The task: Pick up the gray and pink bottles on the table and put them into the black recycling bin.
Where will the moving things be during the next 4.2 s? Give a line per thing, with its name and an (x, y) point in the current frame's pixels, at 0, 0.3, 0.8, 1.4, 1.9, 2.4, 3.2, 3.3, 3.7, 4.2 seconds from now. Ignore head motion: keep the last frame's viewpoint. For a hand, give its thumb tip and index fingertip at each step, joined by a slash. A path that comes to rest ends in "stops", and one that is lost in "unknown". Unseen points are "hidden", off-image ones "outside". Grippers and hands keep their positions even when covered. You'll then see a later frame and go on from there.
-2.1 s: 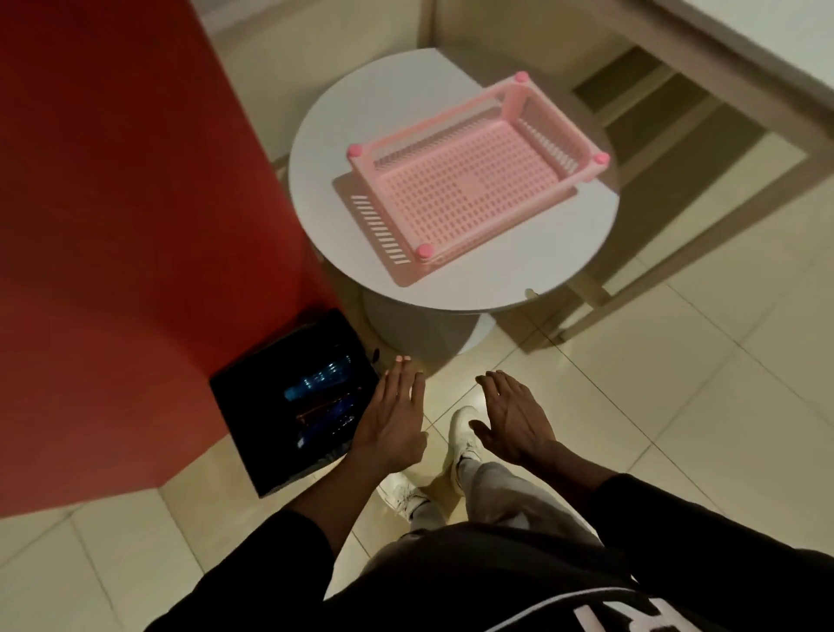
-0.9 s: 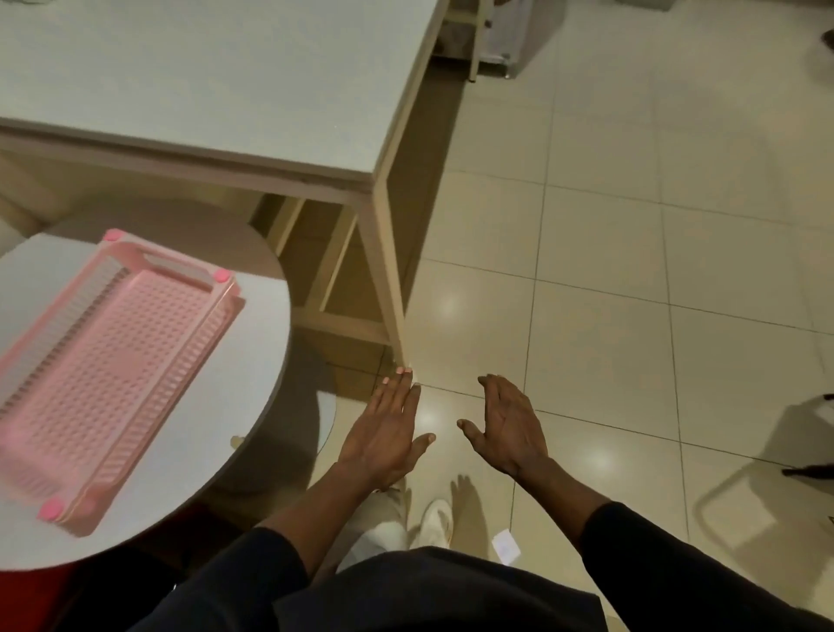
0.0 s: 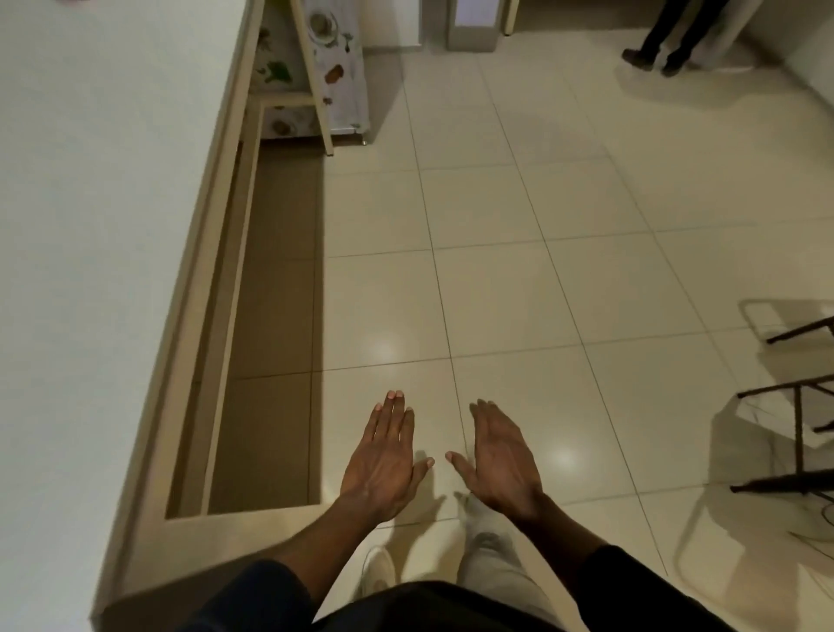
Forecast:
left hand: (428, 452)/(403, 407) (437, 365)/(401, 337) (427, 258)/(384, 244) (372, 127)/(334, 113) (312, 31)/outside outside outside outside outside outside
right hand: (448, 445)/(474, 401) (476, 379)/(488, 341) (444, 248)/(447, 217) (384, 121)/(387, 94) (309, 13)/outside outside outside outside outside outside

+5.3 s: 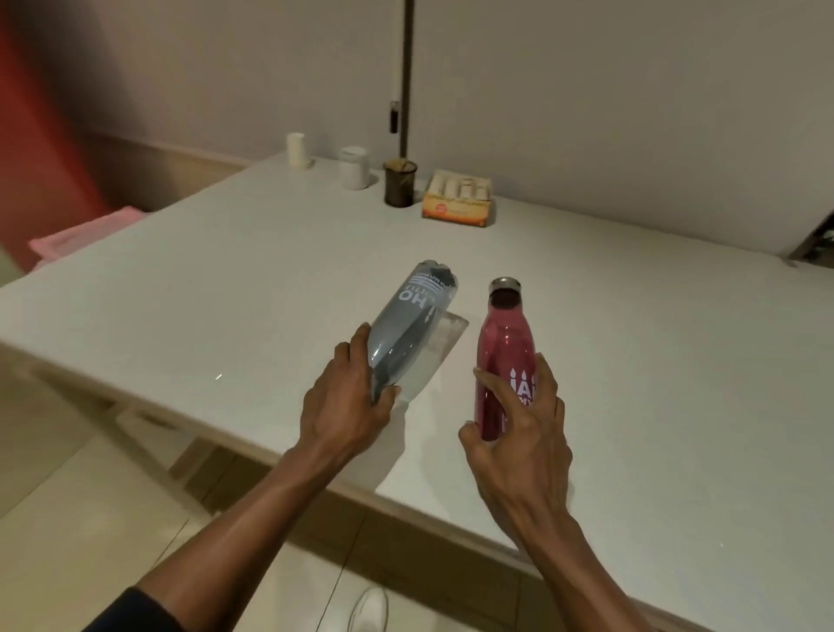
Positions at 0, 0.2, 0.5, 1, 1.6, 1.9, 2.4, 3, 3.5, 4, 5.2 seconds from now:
gray translucent bottle: (407, 326) (320, 349) (136, 416) outside outside outside outside outside outside outside (44, 317)
pink bottle with metal cap: (506, 358) (430, 371) (253, 405) (17, 543) (7, 535) (2, 498) outside outside (7, 353) (44, 331) (96, 318)
left hand: (392, 388)/(354, 324) (307, 430)/(244, 370) (124, 518)/(15, 469) outside outside outside outside outside outside outside (13, 274)/(1, 304)
right hand: (461, 428)/(477, 374) (375, 467)/(390, 401) (187, 542)/(187, 458) outside outside outside outside outside outside outside (18, 284)/(31, 274)

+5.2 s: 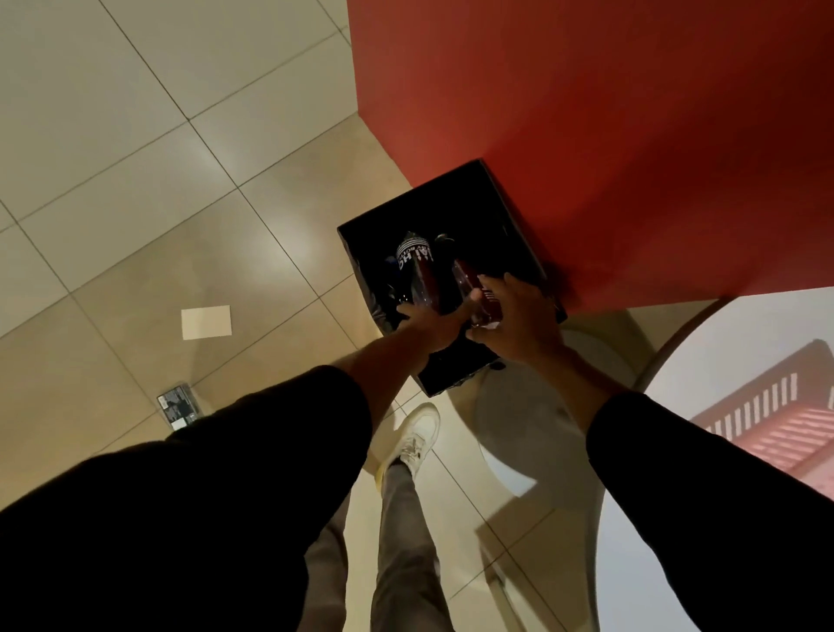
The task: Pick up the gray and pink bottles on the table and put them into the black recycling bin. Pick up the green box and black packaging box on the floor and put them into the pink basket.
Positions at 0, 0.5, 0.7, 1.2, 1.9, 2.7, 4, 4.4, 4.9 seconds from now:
gray translucent bottle: (417, 272) (416, 289) (416, 289) (416, 289) (416, 289) hidden hidden hidden hidden
pink bottle with metal cap: (472, 284) (447, 310) (447, 310) (447, 310) (447, 310) hidden hidden hidden hidden
left hand: (474, 304)/(414, 316) (418, 416)/(392, 346) (399, 418)/(382, 343) (318, 458)/(293, 382) (280, 564)/(224, 532) outside (167, 516)/(174, 527) (215, 470)/(224, 482) (213, 468)/(216, 470)
right hand: (476, 336)/(486, 290) (445, 396)/(454, 348) (433, 408)/(443, 353) (370, 458)/(385, 394) (346, 498)/(338, 429) (287, 623)/(257, 567) (143, 455)/(120, 438) (186, 419)/(160, 419) (201, 411)/(175, 421)

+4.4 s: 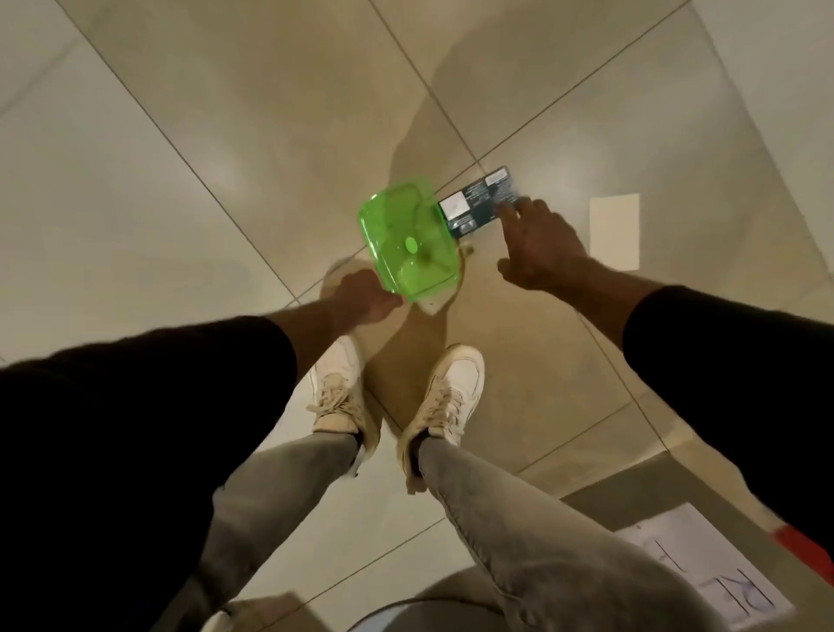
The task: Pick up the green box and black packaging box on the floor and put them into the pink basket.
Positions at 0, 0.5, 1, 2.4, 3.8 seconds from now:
green plastic box: (409, 241) (413, 233) (430, 249) hidden hidden
small black packaging box: (478, 202) (482, 212) (513, 276) hidden hidden
left hand: (402, 292)/(378, 300) (388, 257)/(385, 263) (383, 278)/(380, 273) unknown
right hand: (504, 262)/(503, 211) (479, 238)/(466, 198) (499, 309)/(513, 257) unknown

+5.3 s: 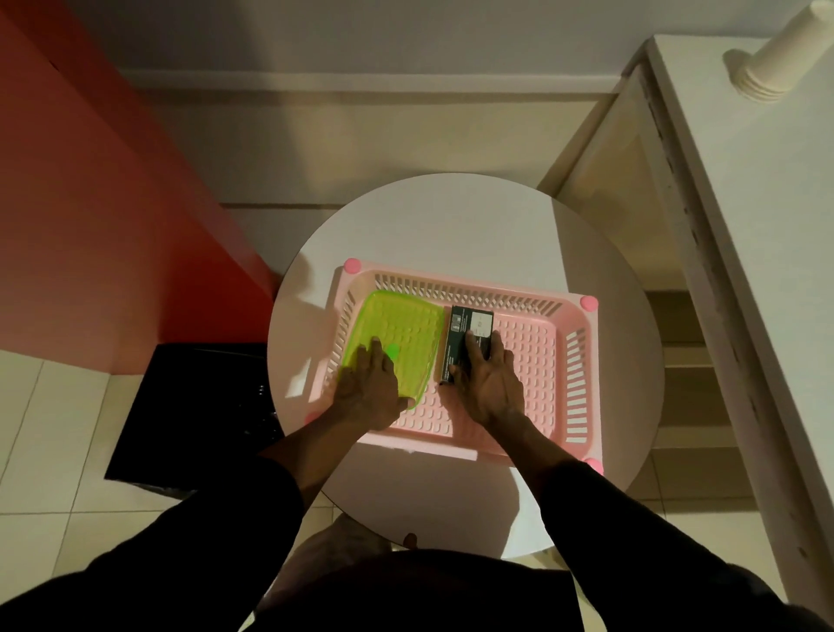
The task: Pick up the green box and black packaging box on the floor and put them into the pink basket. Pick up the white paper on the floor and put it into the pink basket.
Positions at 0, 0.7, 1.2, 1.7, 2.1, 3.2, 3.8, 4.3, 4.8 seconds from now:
left hand: (413, 398)/(381, 349) (421, 390)/(374, 346) (377, 429)/(342, 388) (310, 600)/(250, 580) outside outside outside outside outside
right hand: (457, 365)/(471, 334) (443, 377)/(470, 334) (399, 416)/(416, 367) (331, 581)/(319, 522) outside outside outside outside outside

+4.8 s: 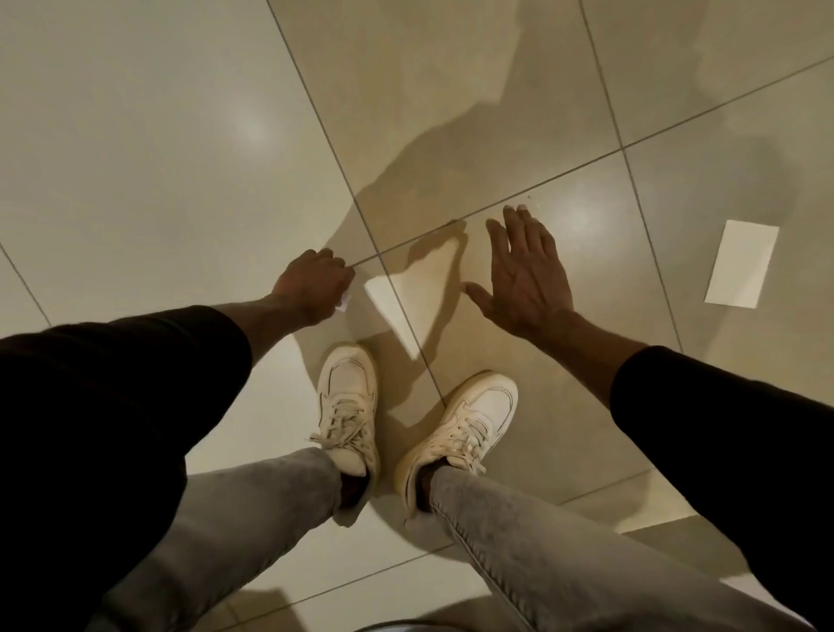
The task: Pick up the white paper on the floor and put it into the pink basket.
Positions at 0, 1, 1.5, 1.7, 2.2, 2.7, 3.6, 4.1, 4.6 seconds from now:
small white paper: (343, 300) (780, 320) outside outside (746, 216) (742, 222) hidden hidden hidden
beige rectangular paper: (742, 263) (742, 263) (742, 263) (742, 263) (740, 255) (749, 272) outside hidden hidden
left hand: (334, 296)/(336, 290) (713, 301)/(715, 302) outside outside (733, 216)/(729, 209) (730, 223)/(719, 211) unknown
right hand: (465, 282)/(500, 224) outside outside outside (734, 270)/(780, 271) (757, 295)/(770, 297) unknown

